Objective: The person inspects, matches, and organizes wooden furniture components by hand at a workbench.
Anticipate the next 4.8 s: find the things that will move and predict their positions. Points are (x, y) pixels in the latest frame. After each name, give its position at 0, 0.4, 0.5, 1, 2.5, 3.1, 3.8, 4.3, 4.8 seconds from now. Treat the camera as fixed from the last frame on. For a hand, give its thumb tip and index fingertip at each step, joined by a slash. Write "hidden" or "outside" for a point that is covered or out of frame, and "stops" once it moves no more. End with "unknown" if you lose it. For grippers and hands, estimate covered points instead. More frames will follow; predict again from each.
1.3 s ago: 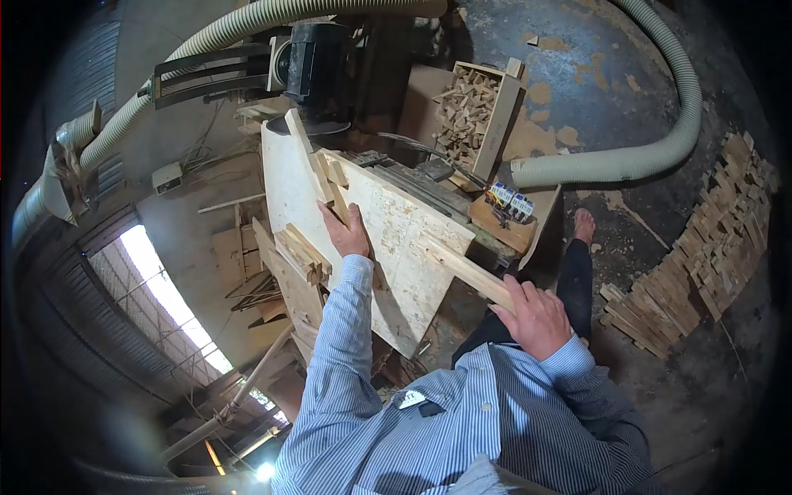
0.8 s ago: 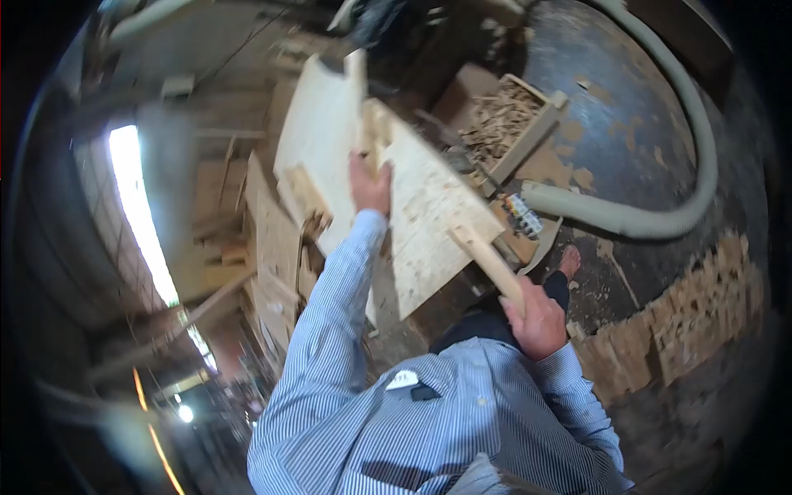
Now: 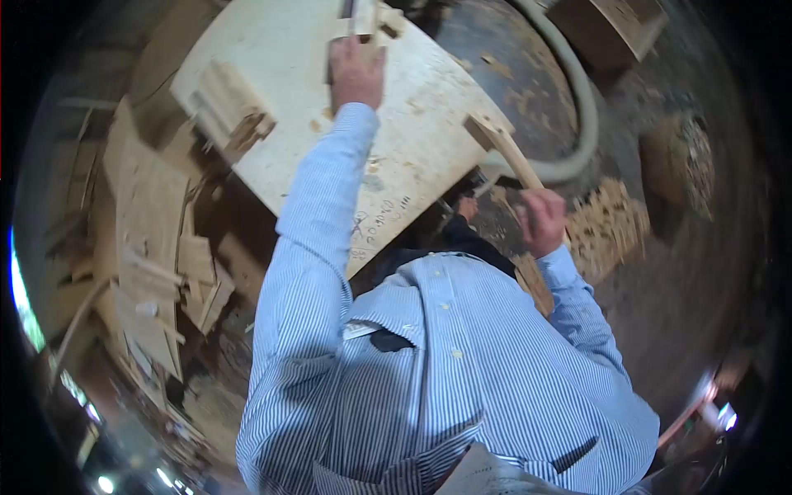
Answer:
flat wooden slat with holes: (146, 285) (146, 285) (146, 285) (146, 285) (146, 285) (146, 285) (161, 302) (160, 316) (160, 310)
left hand: (391, 50)/(358, 34) (403, 49)/(381, 28) (410, 45)/(388, 24) (417, 39)/(396, 27) (398, 67)/(373, 47) (185, 317)/(183, 322) (180, 304)/(185, 301) (177, 322)/(177, 316) (202, 344)/(198, 333)
right hand: (523, 214)/(529, 198) (515, 243)/(512, 243) (540, 259)/(526, 261) (507, 126)/(501, 134) (532, 182)/(537, 152) (497, 207)/(543, 179) (492, 210)/(539, 172) (499, 207)/(536, 168) (504, 192)/(522, 177)

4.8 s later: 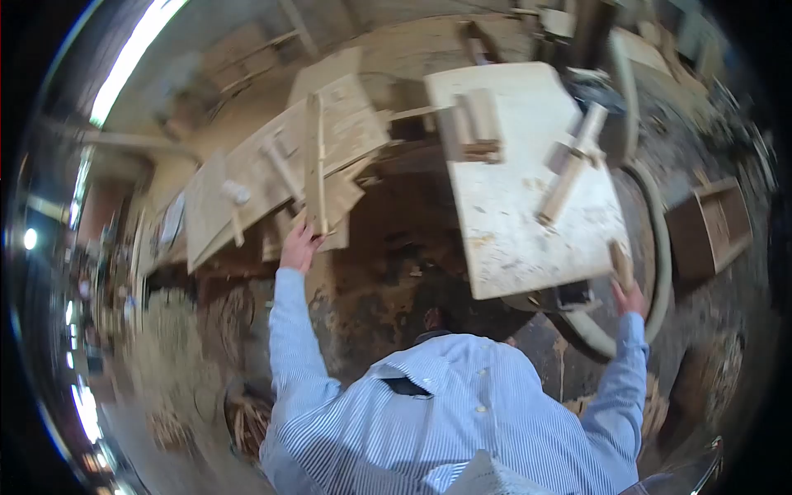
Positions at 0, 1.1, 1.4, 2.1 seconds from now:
turned wooden furniture leg: (621, 267) (634, 247) (633, 243) (634, 255)
flat wooden slat with holes: (316, 163) (553, 131) (550, 123) (507, 84)
left hand: (309, 226)/(313, 216) (534, 162)/(528, 162) (545, 152)/(529, 141) (488, 118)/(474, 102)
right hand: (611, 281)/(622, 281) (622, 265)/(632, 274) stops

